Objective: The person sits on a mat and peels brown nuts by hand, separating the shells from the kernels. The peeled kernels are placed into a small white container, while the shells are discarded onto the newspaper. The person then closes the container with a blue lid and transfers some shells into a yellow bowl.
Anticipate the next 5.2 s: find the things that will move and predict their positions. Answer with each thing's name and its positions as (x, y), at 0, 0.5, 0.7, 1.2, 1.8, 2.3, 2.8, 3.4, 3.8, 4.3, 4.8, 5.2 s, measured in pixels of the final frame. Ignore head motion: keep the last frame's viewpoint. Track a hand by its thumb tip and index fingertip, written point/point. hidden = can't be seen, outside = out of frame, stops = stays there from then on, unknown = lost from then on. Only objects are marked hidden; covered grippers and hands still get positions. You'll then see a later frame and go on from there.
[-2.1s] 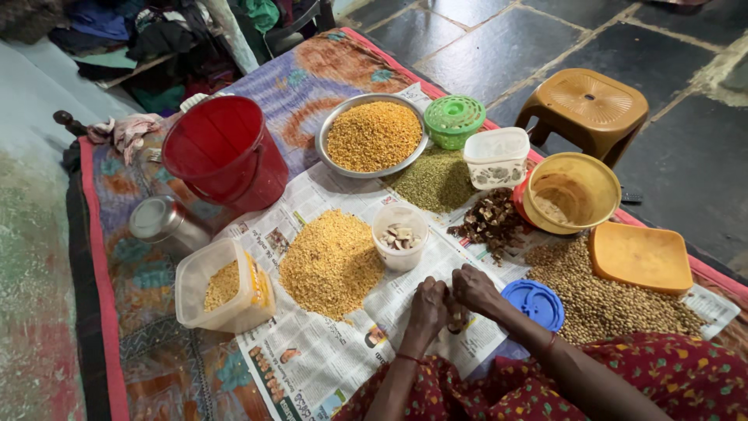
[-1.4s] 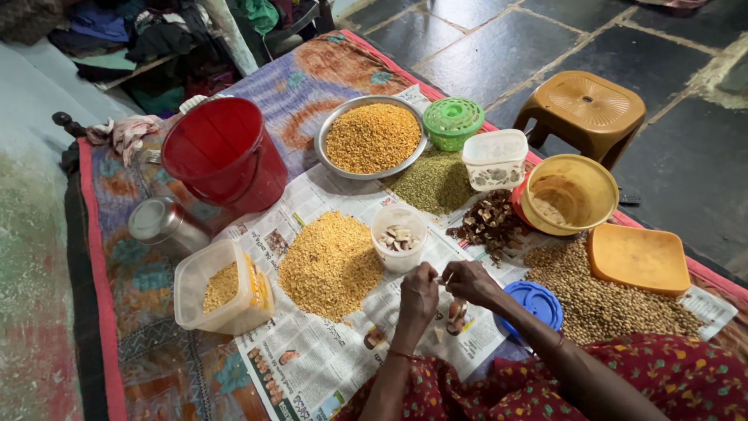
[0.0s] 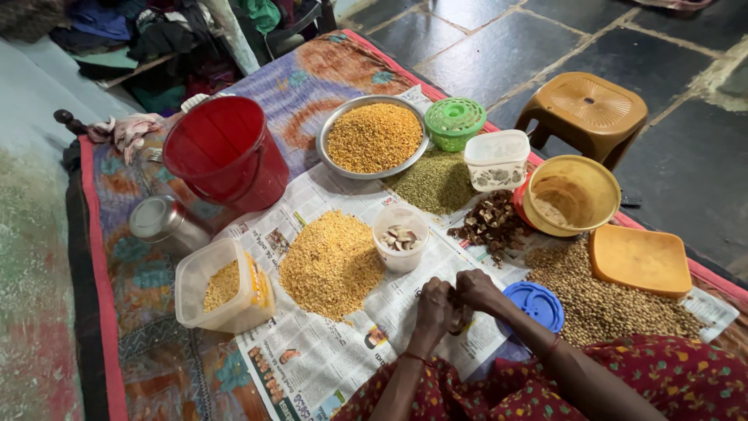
left hand: (449, 296)/(448, 294) (442, 276)/(443, 270) (423, 248)/(421, 243) (439, 283)/(436, 273) (449, 306)/(450, 302) (456, 311)/(447, 303) (440, 269)/(440, 267) (443, 302)/(437, 286) (445, 311)/(446, 298) (453, 306)/(444, 297) (398, 231)/(403, 224) (452, 303)/(442, 289)
right hand: (455, 297)/(464, 292) (451, 268)/(450, 267) (435, 246)/(435, 241) (461, 298)/(463, 285) (462, 302)/(466, 307) (456, 306)/(462, 304) (446, 264)/(448, 265) (454, 310)/(453, 292) (452, 304)/(457, 310) (448, 303)/(454, 299) (427, 241)/(428, 216) (475, 316)/(474, 298)

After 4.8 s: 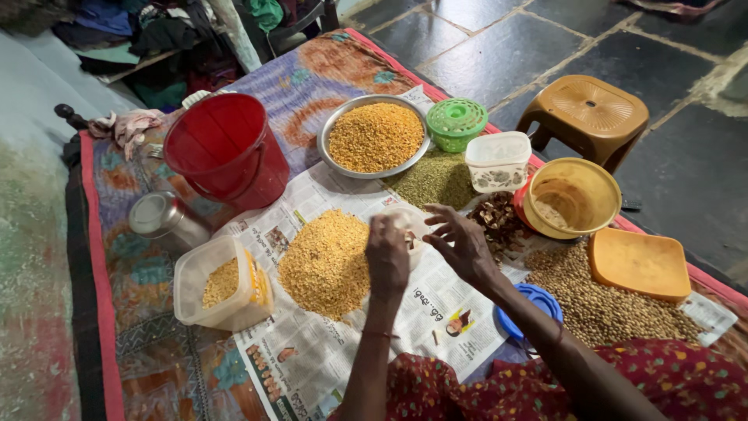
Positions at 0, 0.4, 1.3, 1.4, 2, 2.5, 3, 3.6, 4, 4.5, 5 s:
left hand: (399, 230)/(404, 223) (452, 303)/(442, 288) (441, 270)/(443, 268) (430, 254)/(432, 248) (433, 318)/(435, 302) (435, 308)/(438, 303) (429, 306)/(431, 300) (412, 246)/(411, 233) (442, 311)/(442, 292) (440, 304)/(439, 290) (440, 284)/(437, 281)
right hand: (428, 240)/(429, 216) (475, 315)/(474, 298) (450, 265)/(452, 267) (443, 249)/(443, 248) (448, 330)/(451, 304) (447, 348)/(452, 338) (436, 316)/(436, 311) (433, 257)/(442, 244) (465, 347)/(472, 350) (465, 300)/(460, 280) (459, 313)/(448, 282)

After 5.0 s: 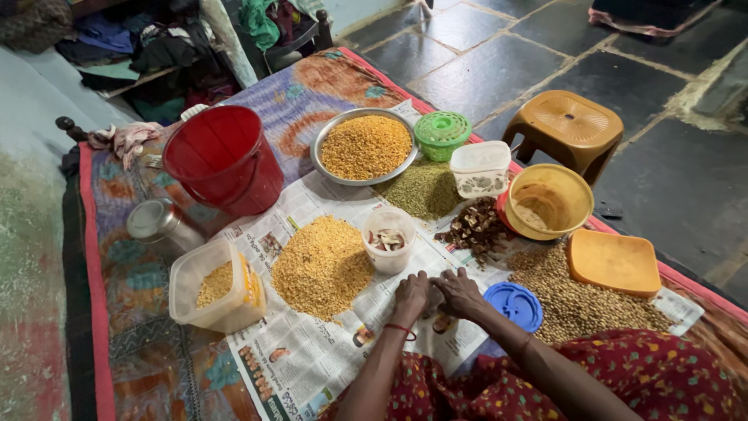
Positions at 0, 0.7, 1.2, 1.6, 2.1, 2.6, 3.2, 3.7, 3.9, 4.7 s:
round blue lid: (513, 308) (513, 308) (513, 308) (513, 308) (513, 308) (504, 299) (406, 229) (377, 228) (376, 227) (369, 223)
left hand: (424, 283)/(421, 280) (424, 285)/(421, 279) (425, 284)/(424, 284) (396, 182)/(394, 176) (357, 212)/(351, 205) (320, 184)/(313, 178) (332, 241)/(330, 233) (357, 234)/(355, 226) (365, 232)/(363, 225) (365, 235)/(362, 226)
right hand: (442, 309)/(431, 280) (443, 308)/(431, 286) (439, 307)/(434, 290) (445, 303)/(438, 287) (481, 329)/(475, 274) (500, 325)/(489, 271) (396, 252)/(396, 209) (376, 259)/(371, 206) (370, 256)/(365, 208) (359, 250)/(360, 212)

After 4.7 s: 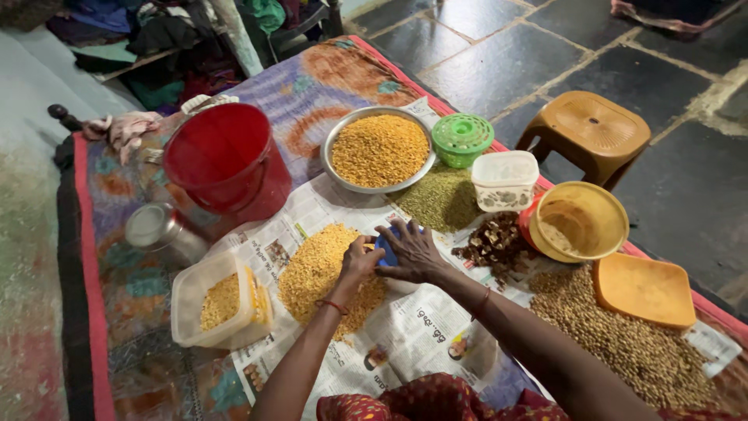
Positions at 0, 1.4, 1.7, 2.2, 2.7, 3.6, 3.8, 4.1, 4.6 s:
small translucent white container: (400, 276) (415, 222) (397, 218) (395, 217) (398, 214) (398, 210) (387, 190) (385, 153) (380, 167)
round blue lid: (393, 249) (417, 203) (399, 201) (398, 195) (399, 193) (396, 187) (375, 168) (366, 132) (363, 147)
left hand: (381, 252)/(378, 240) (396, 209)/(388, 201) (385, 211)/(371, 208) (384, 217)/(370, 214) (403, 218)/(393, 187) (410, 217)/(400, 173) (392, 196)/(371, 153) (383, 162)/(356, 114) (378, 177)/(352, 128)
right hand: (377, 273)/(378, 229) (477, 241)/(482, 233) (471, 269)/(485, 264) (468, 324)/(489, 331) (493, 316)/(492, 315) (413, 267)/(429, 240) (407, 258)/(422, 230) (389, 248)/(398, 224) (382, 237)/(394, 214)

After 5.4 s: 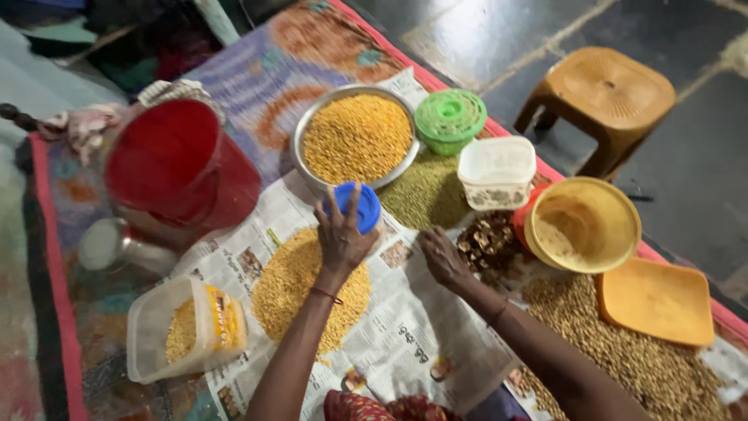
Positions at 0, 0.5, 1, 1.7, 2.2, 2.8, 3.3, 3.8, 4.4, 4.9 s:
round yellow bowl: (583, 226) (583, 226) (583, 226) (583, 226) (585, 229) (455, 255) (426, 265) stops
left hand: (379, 231)/(357, 185) (382, 242)/(356, 194) (377, 242)/(355, 199) (370, 240)/(351, 208) (359, 235)/(349, 216) (401, 252)/(405, 237) (419, 281)/(421, 273) (494, 273)/(497, 269) (502, 279)/(507, 276) (501, 273)/(508, 263)
right hand: (427, 246)/(419, 239) (424, 245)/(428, 248) (425, 243)/(429, 243) (422, 268)/(410, 263) (555, 265)/(556, 261) (465, 297)/(452, 291) (439, 316)/(431, 298) (512, 273)/(518, 272) (535, 293)/(547, 292) (537, 290)/(534, 283)

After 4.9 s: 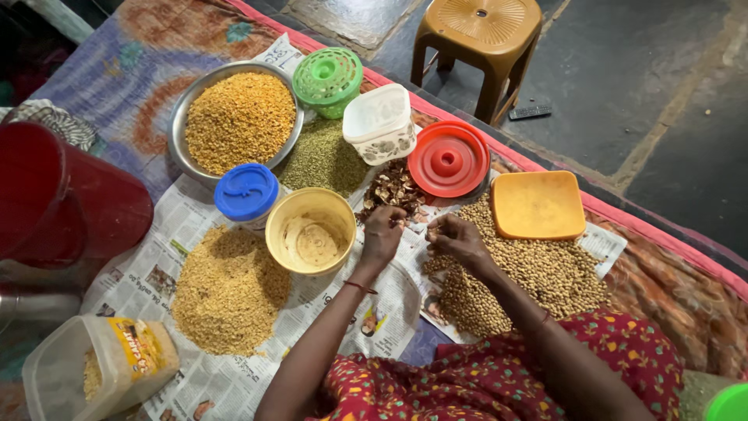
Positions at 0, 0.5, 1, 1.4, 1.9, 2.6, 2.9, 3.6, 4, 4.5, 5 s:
left hand: (399, 227)/(403, 217) (407, 227)/(413, 215) (401, 229)/(410, 220) (391, 223)/(398, 216) (326, 196)/(329, 189) (383, 237)/(389, 224) (381, 235)/(386, 228) (384, 233)/(386, 226) (397, 222)/(399, 212) (386, 220)/(394, 212) (415, 228)/(415, 220)
right hand: (431, 235)/(430, 229) (425, 230)/(421, 221) (424, 232)/(419, 223) (416, 221)/(410, 222) (375, 186)/(371, 182) (411, 224)/(408, 219) (433, 221)/(438, 219) (402, 212)/(399, 216) (407, 216)/(403, 213) (416, 216)/(411, 220) (426, 218)/(419, 228)

